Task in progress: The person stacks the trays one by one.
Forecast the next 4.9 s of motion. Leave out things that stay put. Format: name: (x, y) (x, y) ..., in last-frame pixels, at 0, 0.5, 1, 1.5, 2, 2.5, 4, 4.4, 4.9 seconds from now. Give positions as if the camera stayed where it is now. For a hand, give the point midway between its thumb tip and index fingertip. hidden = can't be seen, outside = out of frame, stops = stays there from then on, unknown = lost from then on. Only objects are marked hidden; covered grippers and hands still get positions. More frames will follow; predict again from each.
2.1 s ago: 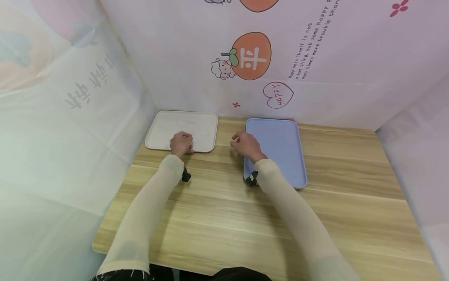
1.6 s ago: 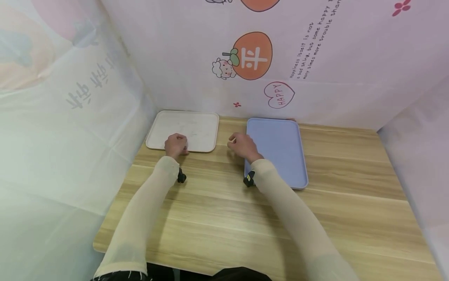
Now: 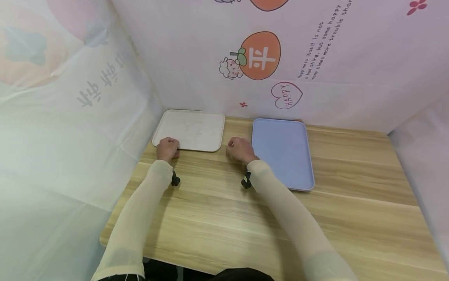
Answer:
right hand: (232, 146) (231, 147) (230, 147) (225, 147) (225, 147) (226, 148) (223, 145) stops

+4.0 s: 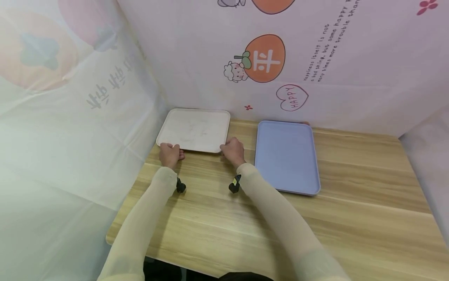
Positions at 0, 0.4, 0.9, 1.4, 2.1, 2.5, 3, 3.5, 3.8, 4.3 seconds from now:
white plastic tray: (194, 130) (194, 129) (195, 129) (195, 129) (195, 130) (196, 132) (198, 134) (200, 136) (201, 138) (204, 140)
right hand: (227, 147) (227, 148) (227, 150) (228, 149) (230, 144) (233, 141) (237, 139) (241, 137) (244, 136) (247, 137)

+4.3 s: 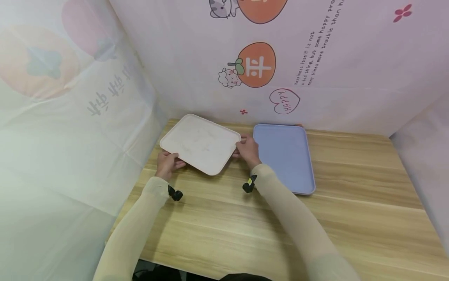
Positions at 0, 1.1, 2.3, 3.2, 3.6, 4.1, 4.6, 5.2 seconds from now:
white plastic tray: (201, 144) (201, 143) (211, 153) (217, 157) (220, 157) (226, 155) (235, 155) (241, 155)
left hand: (180, 154) (180, 149) (186, 150) (192, 149) (194, 148) (201, 147) (211, 146) (217, 146)
right hand: (243, 140) (243, 145) (245, 144) (247, 149) (250, 150) (257, 151) (267, 152) (273, 153)

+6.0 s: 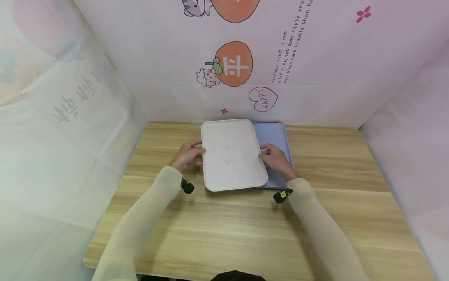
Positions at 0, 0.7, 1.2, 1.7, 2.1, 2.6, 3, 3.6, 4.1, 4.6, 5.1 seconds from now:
white plastic tray: (233, 154) (239, 154) (243, 155) (246, 154) (250, 155) (255, 155) (258, 154) (263, 155) stops
left hand: (209, 146) (215, 145) (219, 145) (223, 145) (227, 145) (231, 144) (235, 144) (240, 145) stops
right hand: (264, 151) (270, 152) (273, 153) (277, 154) (282, 154) (286, 154) (291, 154) (296, 154) stops

